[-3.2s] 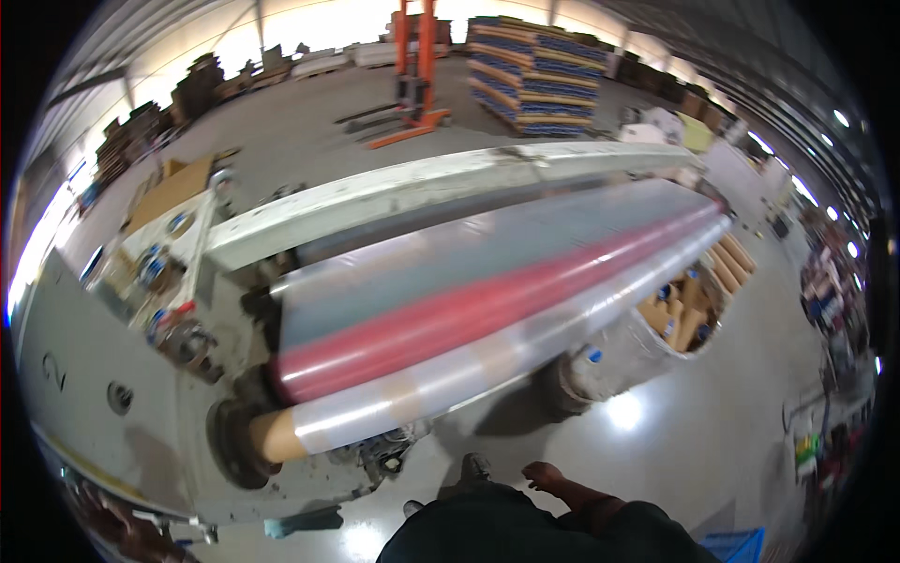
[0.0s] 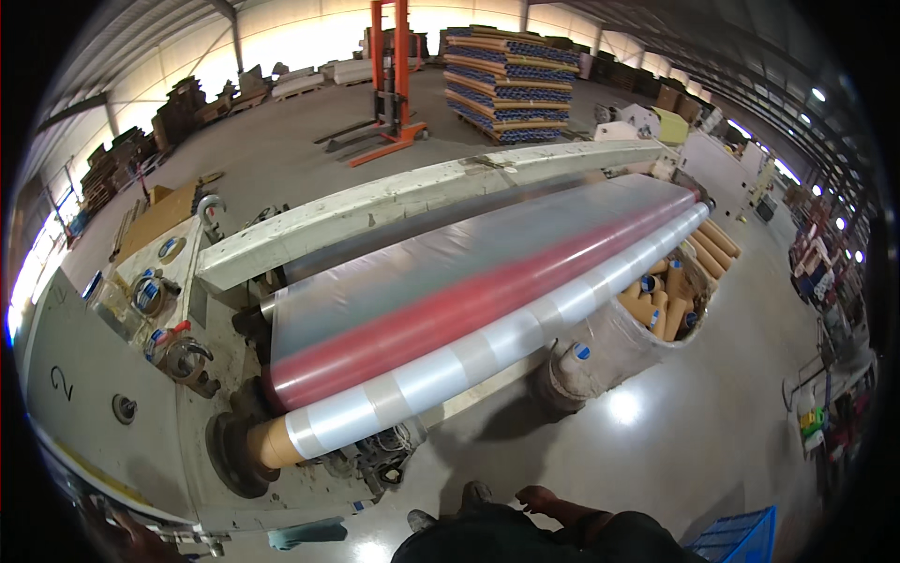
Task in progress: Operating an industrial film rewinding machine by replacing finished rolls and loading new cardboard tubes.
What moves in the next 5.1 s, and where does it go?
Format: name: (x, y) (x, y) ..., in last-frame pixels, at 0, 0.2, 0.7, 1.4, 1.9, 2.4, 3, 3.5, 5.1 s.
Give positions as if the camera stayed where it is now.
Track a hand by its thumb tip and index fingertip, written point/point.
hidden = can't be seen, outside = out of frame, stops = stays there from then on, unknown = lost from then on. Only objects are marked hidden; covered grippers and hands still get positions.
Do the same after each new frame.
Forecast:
right hand: (519, 503)/(517, 497) (519, 493)/(517, 488) (532, 496)/(531, 497) (530, 492)/(528, 497) (530, 490)/(529, 495) (529, 491)/(529, 492) (528, 492)/(527, 497) (534, 490)/(533, 492) (525, 494)/(525, 497)

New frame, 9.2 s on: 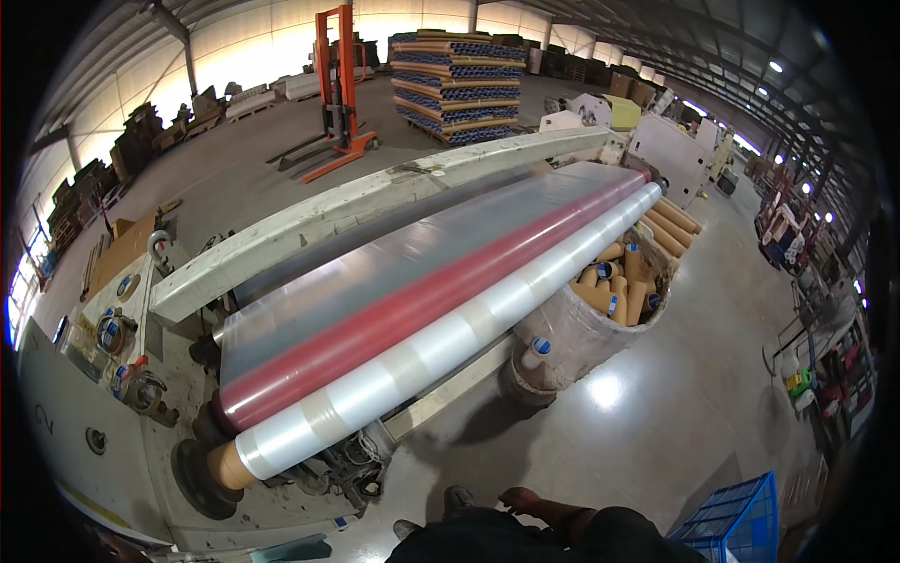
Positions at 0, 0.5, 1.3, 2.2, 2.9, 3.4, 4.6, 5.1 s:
right hand: (499, 496)/(502, 503) (499, 495)/(502, 504) (507, 494)/(508, 496) (518, 488)/(516, 488) (517, 487)/(515, 487) (511, 498)/(511, 494) (440, 505)/(440, 505) outside

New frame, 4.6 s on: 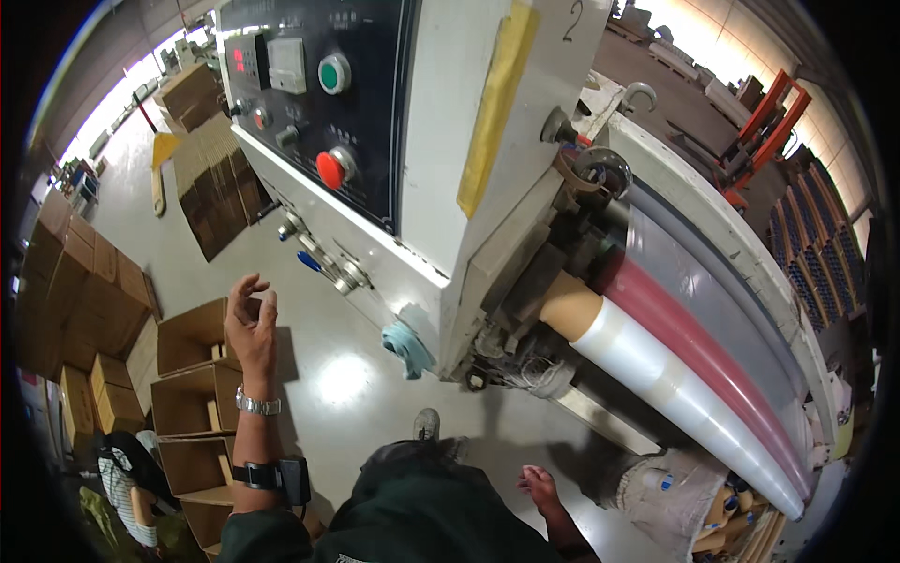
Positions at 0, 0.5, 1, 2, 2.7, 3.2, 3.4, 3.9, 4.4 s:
blue-handled valve lever: (311, 262) (311, 262) (301, 256) hidden hidden hidden hidden hidden (346, 296)
left hand: (271, 295)/(257, 274) (293, 255)/(289, 231) (292, 249)/(295, 238) (297, 237)/(296, 234) (296, 236)/(299, 232) (296, 237)/(297, 233) (296, 238)/(297, 234) (266, 204)/(270, 200) (366, 358)/(371, 334)
right hand: (527, 473)/(523, 470) (437, 397)/(436, 392) (303, 287)/(310, 265) (299, 262)/(307, 270) (299, 262)/(307, 269) (304, 262)/(310, 263) (305, 264)/(310, 265) (323, 288)/(331, 280) (465, 415)/(470, 403)

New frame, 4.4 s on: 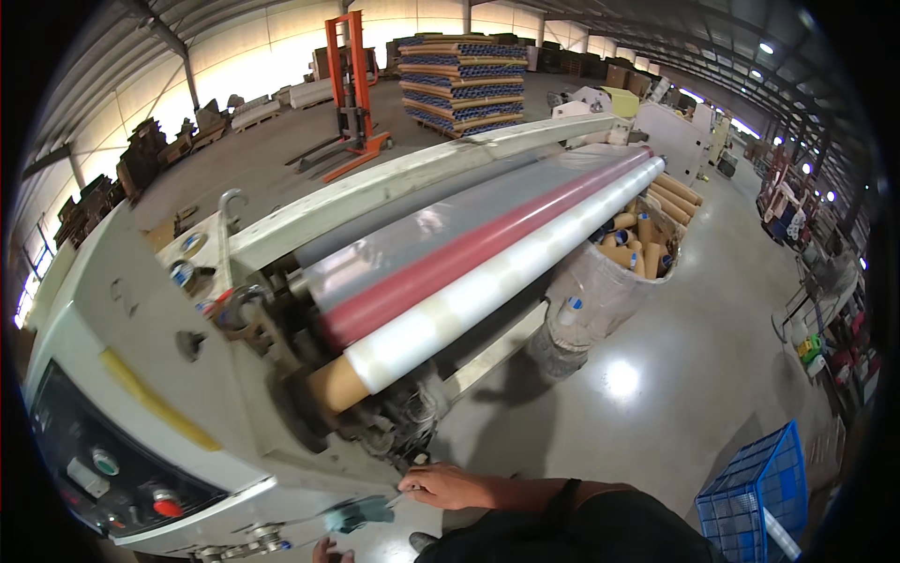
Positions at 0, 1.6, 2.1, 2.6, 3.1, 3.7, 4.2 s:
roll of clear film on a cardboard core: (509, 273) (521, 277) (492, 429) stops
thin metal cutting blade: (398, 497) (494, 155) (394, 293) (348, 332) hidden hidden hidden
clear plastic film sheet: (464, 218) (464, 218) (431, 239) (429, 245) (471, 223) (526, 202) (551, 184)
left hand: (342, 554)/(322, 541) (475, 314)/(446, 279) (327, 349)/(322, 346) (327, 354)/(322, 348) (308, 365)/(304, 363) (475, 258)/(469, 259) (484, 247)/(483, 254)
right hand: (411, 496)/(402, 488) (482, 151)/(486, 155) (409, 273)/(407, 280) (371, 326)/(368, 332) (467, 281)/(467, 282) (630, 170)/(629, 171) (658, 152)/(658, 153)

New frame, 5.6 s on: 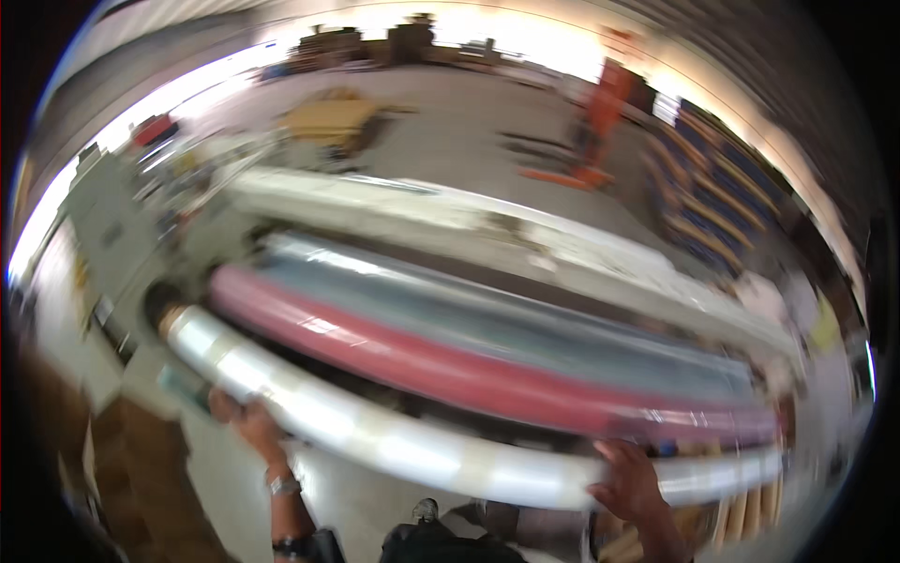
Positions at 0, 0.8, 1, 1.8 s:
roll of clear film on a cardboard core: (429, 453) (660, 459) (683, 453) (746, 454)
left hand: (249, 399)/(222, 388) (466, 455)/(470, 436) (489, 455)/(457, 422) (670, 474)/(657, 458)
right hand: (585, 490)/(603, 445) (679, 493)/(706, 459) (727, 473)/(743, 451) (764, 466)/(762, 456)

